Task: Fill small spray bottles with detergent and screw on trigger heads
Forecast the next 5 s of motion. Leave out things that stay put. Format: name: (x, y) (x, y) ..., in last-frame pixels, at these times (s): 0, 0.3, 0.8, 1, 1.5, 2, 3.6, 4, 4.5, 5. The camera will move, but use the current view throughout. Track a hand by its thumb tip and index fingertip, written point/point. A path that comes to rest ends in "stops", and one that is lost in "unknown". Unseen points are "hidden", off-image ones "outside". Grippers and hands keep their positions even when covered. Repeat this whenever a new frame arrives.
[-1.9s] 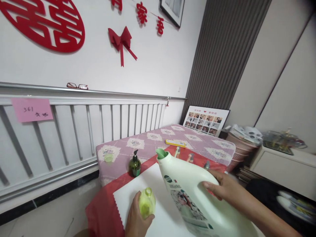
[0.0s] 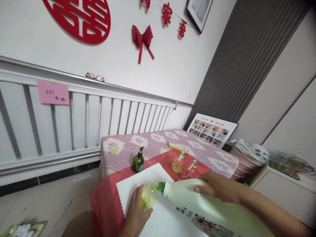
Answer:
right hand: (194, 187)/(200, 192) (192, 184)/(195, 188) (190, 184)/(193, 187) (190, 184)/(195, 186) (191, 184)/(193, 185) (191, 183)/(195, 185) stops

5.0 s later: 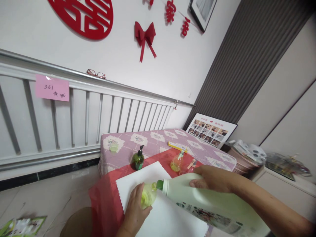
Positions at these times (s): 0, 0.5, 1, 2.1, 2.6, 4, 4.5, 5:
large pale green detergent jug: (211, 205) (212, 205) (212, 206) (211, 206) (212, 205) (170, 175) (167, 175) (167, 175)
small yellow-green spray bottle: (148, 196) (148, 195) (148, 195) (148, 195) (148, 195) (143, 197) stops
right hand: (191, 182)/(194, 182) (192, 182)/(194, 183) (192, 182)/(194, 182) (192, 182)/(195, 182) (191, 182)/(194, 181) (177, 174)/(176, 169) (186, 185)/(183, 184) (181, 186)/(183, 188)

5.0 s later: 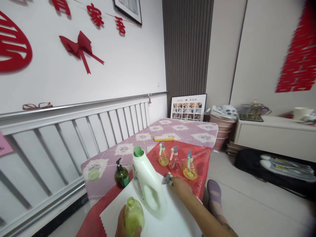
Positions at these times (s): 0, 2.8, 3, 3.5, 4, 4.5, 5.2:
small yellow-green spray bottle: (134, 217) hidden outside outside outside outside outside
grey trigger spray head: (167, 179) hidden (142, 228) (139, 233) (136, 235) (137, 215) (138, 218)

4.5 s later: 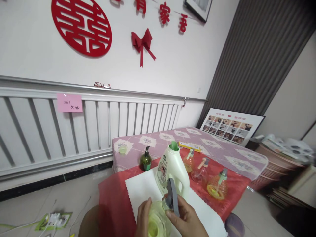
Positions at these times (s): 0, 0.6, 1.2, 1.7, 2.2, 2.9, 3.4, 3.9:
grey trigger spray head: (171, 196) (163, 201) (162, 201) (164, 200) (163, 200) (163, 201) (164, 201) (175, 206)
left hand: (160, 232)/(149, 200) (160, 235)/(153, 199) (164, 209)/(160, 202) (161, 210)/(165, 201) (164, 211)/(164, 202) (161, 212)/(165, 199) unknown
right hand: (165, 209)/(163, 198) (161, 211)/(160, 203) (159, 213)/(160, 204) (158, 213)/(163, 205) (159, 217)/(163, 206) (159, 216)/(163, 207) (205, 210)/(206, 199) (238, 219)/(247, 205)

